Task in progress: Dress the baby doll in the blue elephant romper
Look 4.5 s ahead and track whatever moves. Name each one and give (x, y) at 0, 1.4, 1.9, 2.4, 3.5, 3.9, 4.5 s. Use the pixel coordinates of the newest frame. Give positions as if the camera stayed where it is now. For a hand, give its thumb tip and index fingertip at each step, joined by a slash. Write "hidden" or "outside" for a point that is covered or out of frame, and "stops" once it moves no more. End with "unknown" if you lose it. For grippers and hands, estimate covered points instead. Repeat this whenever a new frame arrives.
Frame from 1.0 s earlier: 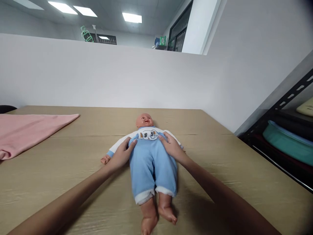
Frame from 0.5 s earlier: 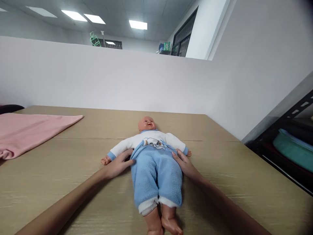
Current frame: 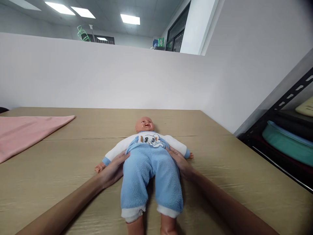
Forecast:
left hand: (133, 153)/(137, 148) (132, 160)/(134, 153) (131, 152)/(137, 150) (128, 152)/(135, 149) (123, 143)/(123, 146) (123, 146)/(123, 147) (120, 157)/(120, 153)
right hand: (165, 148)/(159, 147) (164, 159)/(161, 153) (163, 145)/(159, 142) (174, 143)/(168, 140) (153, 131)/(150, 125) (121, 147)/(110, 149) (131, 136)/(121, 133)

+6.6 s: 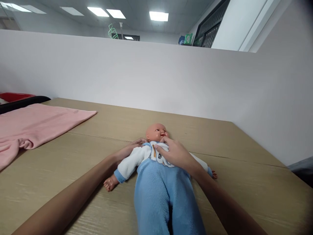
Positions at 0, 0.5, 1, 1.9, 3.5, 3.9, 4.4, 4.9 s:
blue elephant romper: (165, 187) (163, 185) (160, 187) (166, 193) (165, 195) (163, 194) (166, 192) (166, 192)
left hand: (148, 143)/(150, 143) (132, 163)/(139, 150) unknown
right hand: (156, 145)/(158, 147) (169, 149)/(174, 152) (199, 175)/(198, 161) (184, 162)/(190, 154) (180, 142)/(172, 149) (198, 171)/(187, 156) (198, 167)/(195, 152) (189, 170)/(187, 170)

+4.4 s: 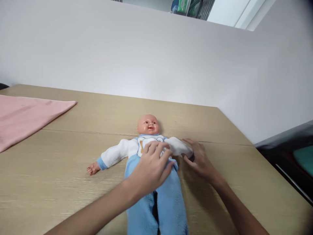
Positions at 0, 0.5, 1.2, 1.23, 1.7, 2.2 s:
left hand: (172, 162)/(172, 156) (135, 166)/(132, 158) outside/(138, 200) outside/(139, 202) outside/(141, 229) outside
right hand: (184, 154)/(183, 141) (177, 159)/(175, 158) (176, 167)/(179, 154) (174, 172)/(179, 155) (168, 208)/(180, 178) (192, 202)/(192, 190)

